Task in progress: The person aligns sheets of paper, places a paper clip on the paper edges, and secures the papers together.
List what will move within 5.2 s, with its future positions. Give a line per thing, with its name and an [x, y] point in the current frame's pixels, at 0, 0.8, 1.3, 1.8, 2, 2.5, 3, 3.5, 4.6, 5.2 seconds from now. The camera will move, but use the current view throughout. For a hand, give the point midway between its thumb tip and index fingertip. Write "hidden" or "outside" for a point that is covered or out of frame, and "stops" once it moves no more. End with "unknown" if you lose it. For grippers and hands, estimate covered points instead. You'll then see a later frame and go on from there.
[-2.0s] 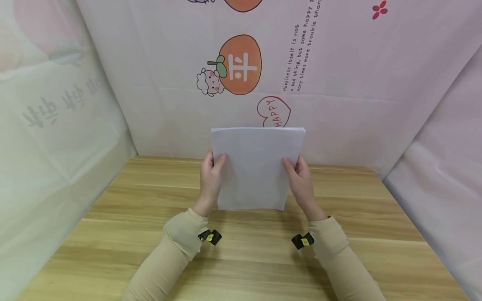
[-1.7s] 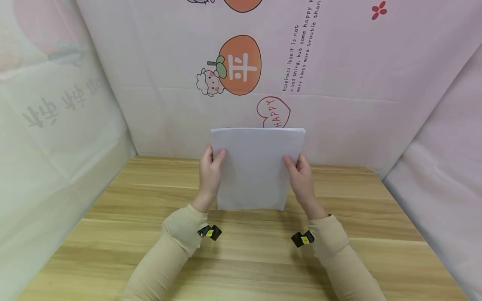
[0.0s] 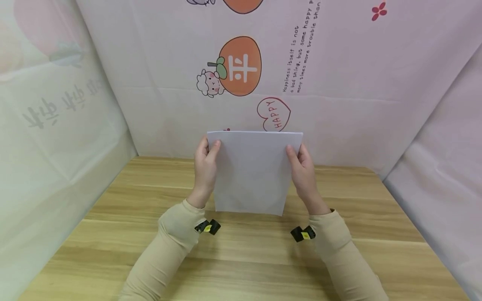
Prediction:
left hand: [224, 138] [224, 139] [223, 138] [224, 138] [225, 137] [224, 137] [224, 135] [222, 135] [214, 137] [215, 137]

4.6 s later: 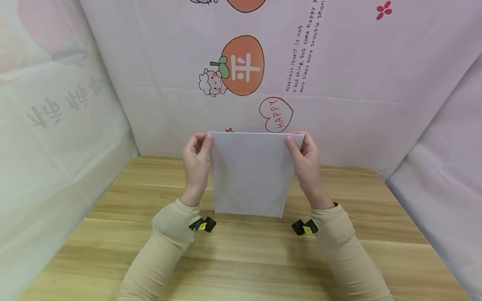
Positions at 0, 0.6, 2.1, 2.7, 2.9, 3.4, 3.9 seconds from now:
right hand: [293, 137] [298, 140] [303, 156] [299, 163] [298, 164] [299, 166] [297, 168]

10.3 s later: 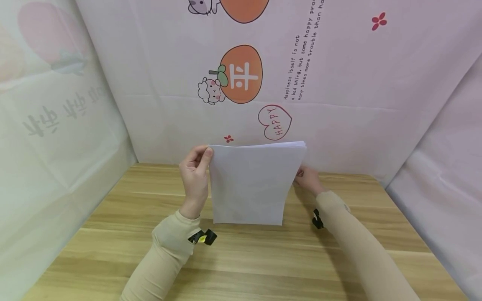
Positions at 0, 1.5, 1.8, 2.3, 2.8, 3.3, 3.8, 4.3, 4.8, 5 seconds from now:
small metal paper clip: hidden hidden hidden [298, 172] [301, 172] [305, 172] [306, 172] stops
right hand: [300, 178] [303, 175] [305, 175] [307, 174] [308, 172] [311, 170] [312, 168] [313, 166] stops

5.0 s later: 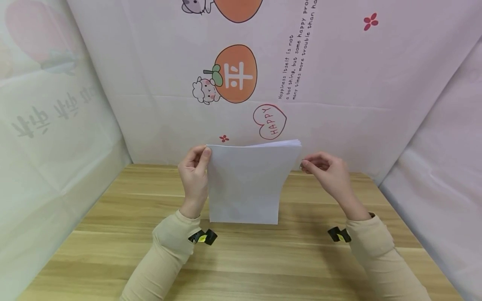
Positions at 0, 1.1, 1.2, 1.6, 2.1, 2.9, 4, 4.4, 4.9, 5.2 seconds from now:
small metal paper clip: [302, 167] [300, 165] [300, 165] [296, 164] [291, 161] [279, 153] [266, 146] [262, 145] [254, 143] [252, 143]
right hand: [308, 163] [307, 162] [306, 162] [302, 161] [296, 158] [285, 151] [273, 143] [270, 140] [261, 138] [258, 138]

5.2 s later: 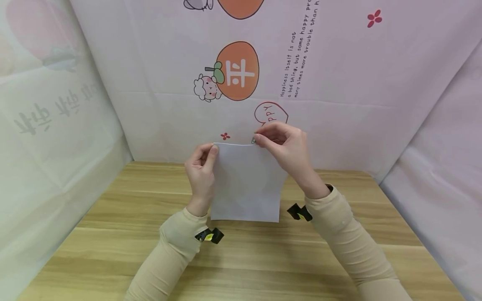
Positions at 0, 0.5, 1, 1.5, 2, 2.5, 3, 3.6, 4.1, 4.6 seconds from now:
small metal paper clip: [254, 140] [250, 140] [246, 138] [243, 138] [242, 139] [240, 140] stops
right hand: [260, 136] [257, 135] [253, 134] [249, 132] [248, 133] [246, 134] [245, 135] stops

